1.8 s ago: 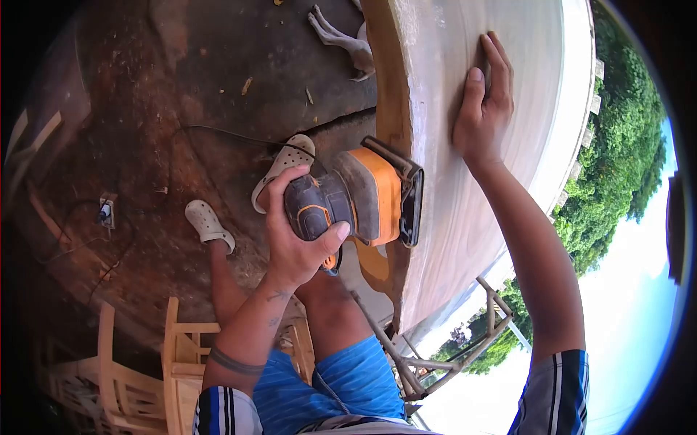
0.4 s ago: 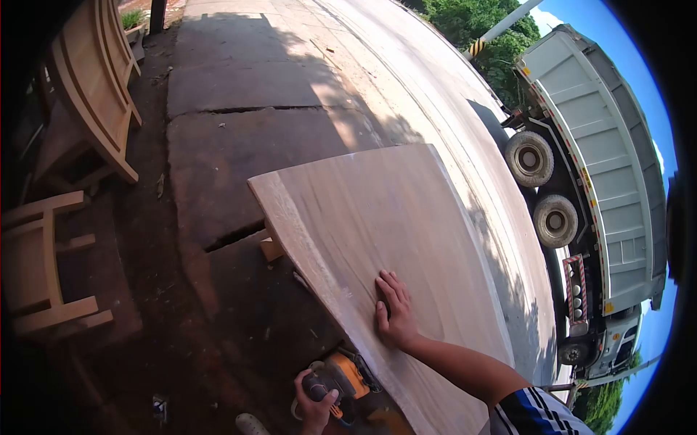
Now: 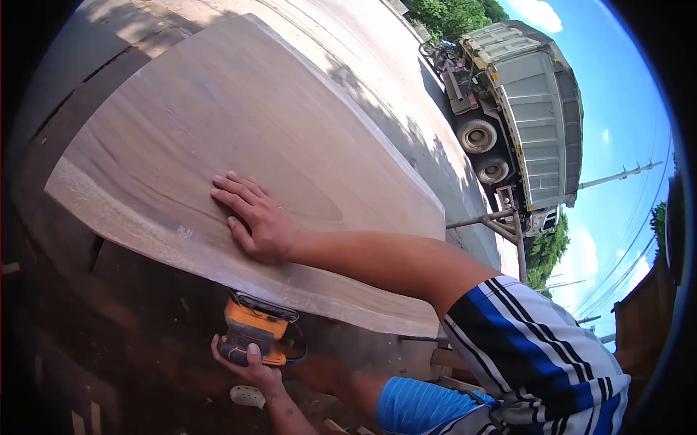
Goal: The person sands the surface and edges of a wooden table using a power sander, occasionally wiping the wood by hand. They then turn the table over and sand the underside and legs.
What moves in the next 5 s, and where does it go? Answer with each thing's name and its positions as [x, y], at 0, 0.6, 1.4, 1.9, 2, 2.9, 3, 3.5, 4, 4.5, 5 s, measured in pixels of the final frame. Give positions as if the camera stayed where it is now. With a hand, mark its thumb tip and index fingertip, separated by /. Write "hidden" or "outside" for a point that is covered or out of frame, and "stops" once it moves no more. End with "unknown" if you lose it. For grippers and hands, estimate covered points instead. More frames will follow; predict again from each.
orange and black power sander: [255, 327] [271, 329] [246, 326] [264, 329] [267, 328] [266, 338] [253, 336] [187, 325] [200, 327] [208, 330] [220, 324]
left hand: [252, 347]/[217, 333] [279, 350]/[241, 340] [254, 344]/[217, 333] [272, 344]/[233, 337] [277, 346]/[238, 340] [289, 353]/[241, 357] [279, 352]/[228, 353] [206, 338]/[153, 333] [219, 346]/[174, 333] [232, 348]/[189, 331] [237, 348]/[210, 306]

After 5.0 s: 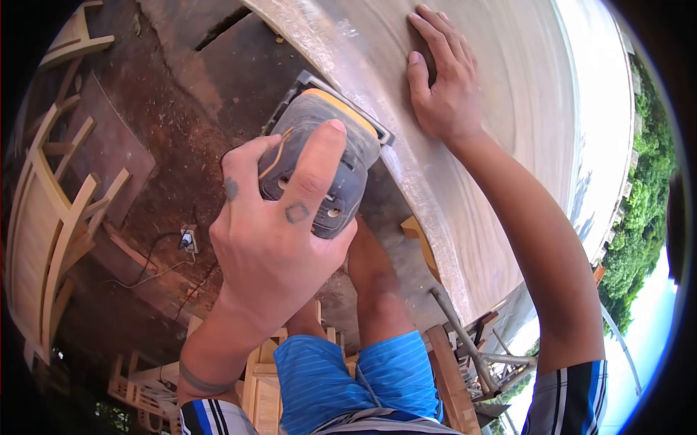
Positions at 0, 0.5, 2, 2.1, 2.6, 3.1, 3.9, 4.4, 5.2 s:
orange and black power sander: [321, 154] [348, 189] [350, 115] [381, 159] [229, 77] [269, 112] [277, 115] [315, 153] [284, 119]
left hand: [314, 199]/[329, 120] [347, 235]/[378, 184] [334, 146]/[369, 49] [371, 209]/[416, 127] [228, 90]/[186, 15] [265, 150]/[203, 111] [286, 152]/[219, 126] [315, 187]/[273, 173] [299, 152]/[235, 127]

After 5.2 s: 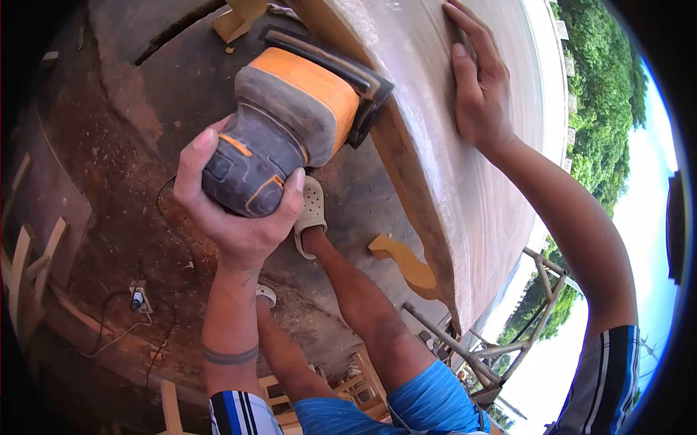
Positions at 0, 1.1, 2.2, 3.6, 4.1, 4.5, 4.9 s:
orange and black power sander: [285, 120] [463, 131] [333, 169] [497, 219] [480, 38] [523, 208] outside
left hand: [301, 174]/[207, 132] [417, 236]/[494, 39] [334, 229]/[251, 190] [456, 277]/[535, 158] unknown
right hand: [466, 48]/[449, 8] [460, 49]/[455, 9] [473, 47]/[463, 11] [468, 45]/[461, 8] [462, 46]/[456, 6] [476, 47]/[471, 14] [476, 46]/[468, 17]

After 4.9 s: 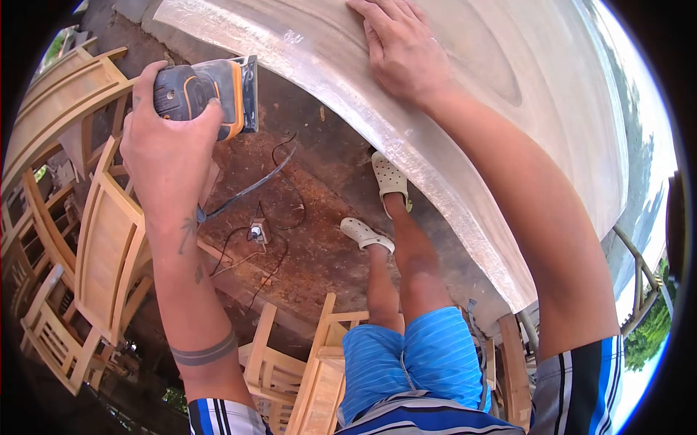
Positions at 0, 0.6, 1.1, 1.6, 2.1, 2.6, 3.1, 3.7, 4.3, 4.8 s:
orange and black power sander: [209, 98] [302, 143] [260, 137] [313, 155] [312, 161] [327, 173] [350, 194] [337, 190] [274, 146] [309, 154]
left hand: [209, 105]/[169, 69] [309, 175]/[281, 109] [272, 157]/[214, 130] [326, 182]/[272, 167] [330, 186]/[275, 172] [338, 202]/[285, 179] [363, 226]/[312, 198] [358, 221]/[300, 193] [288, 171]/[230, 134] [320, 190]/[298, 130]

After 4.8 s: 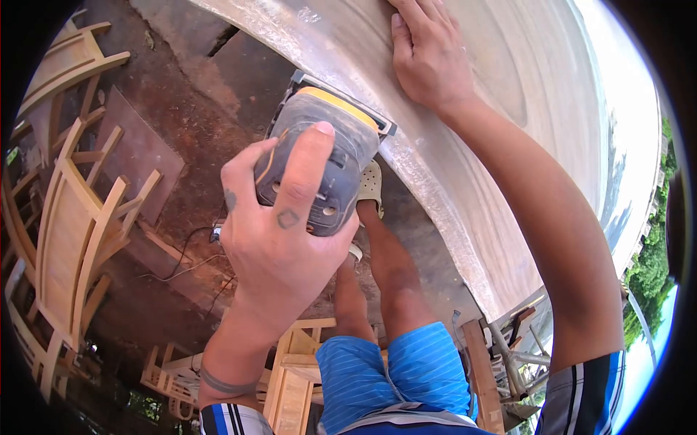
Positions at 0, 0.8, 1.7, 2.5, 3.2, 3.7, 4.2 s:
orange and black power sander: [323, 154] [286, 89] [164, 123] [318, 201] [288, 138] [232, 111] [229, 107]
left hand: [324, 198]/[326, 122] [276, 119]/[271, 28] [157, 130]/[112, 112] [312, 236]/[269, 207] [295, 169]/[243, 140] [248, 148]/[187, 102] [245, 143]/[187, 99]
right hand: [400, 12]/outside [406, 13]/outside [362, 56]/[353, 7] [292, 49]/[257, 27] [318, 10]/outside [322, 4]/outside outside

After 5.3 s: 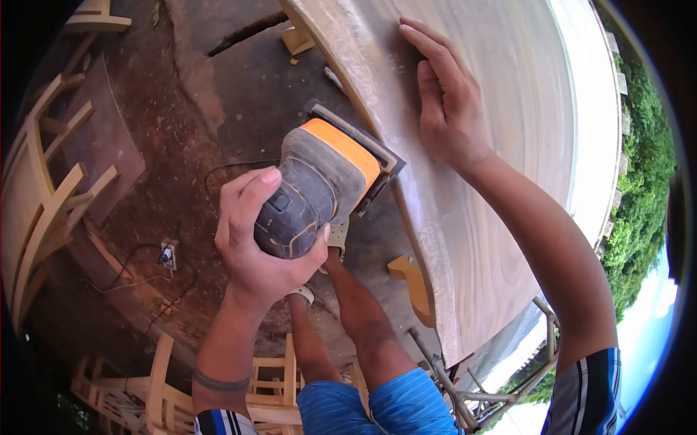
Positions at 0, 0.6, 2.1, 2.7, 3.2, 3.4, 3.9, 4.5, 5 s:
orange and black power sander: [321, 185] [339, 215] [236, 297] [242, 312] [254, 310] [278, 296] [356, 264] [329, 201] [363, 254]
left hand: [316, 226]/[275, 173] [343, 259]/[307, 224] [231, 314]/[196, 299] [237, 329]/[202, 312] [250, 328]/[213, 306] [274, 318]/[229, 293] [354, 297]/[314, 264] [324, 234]/[268, 171] [353, 293]/[339, 251]

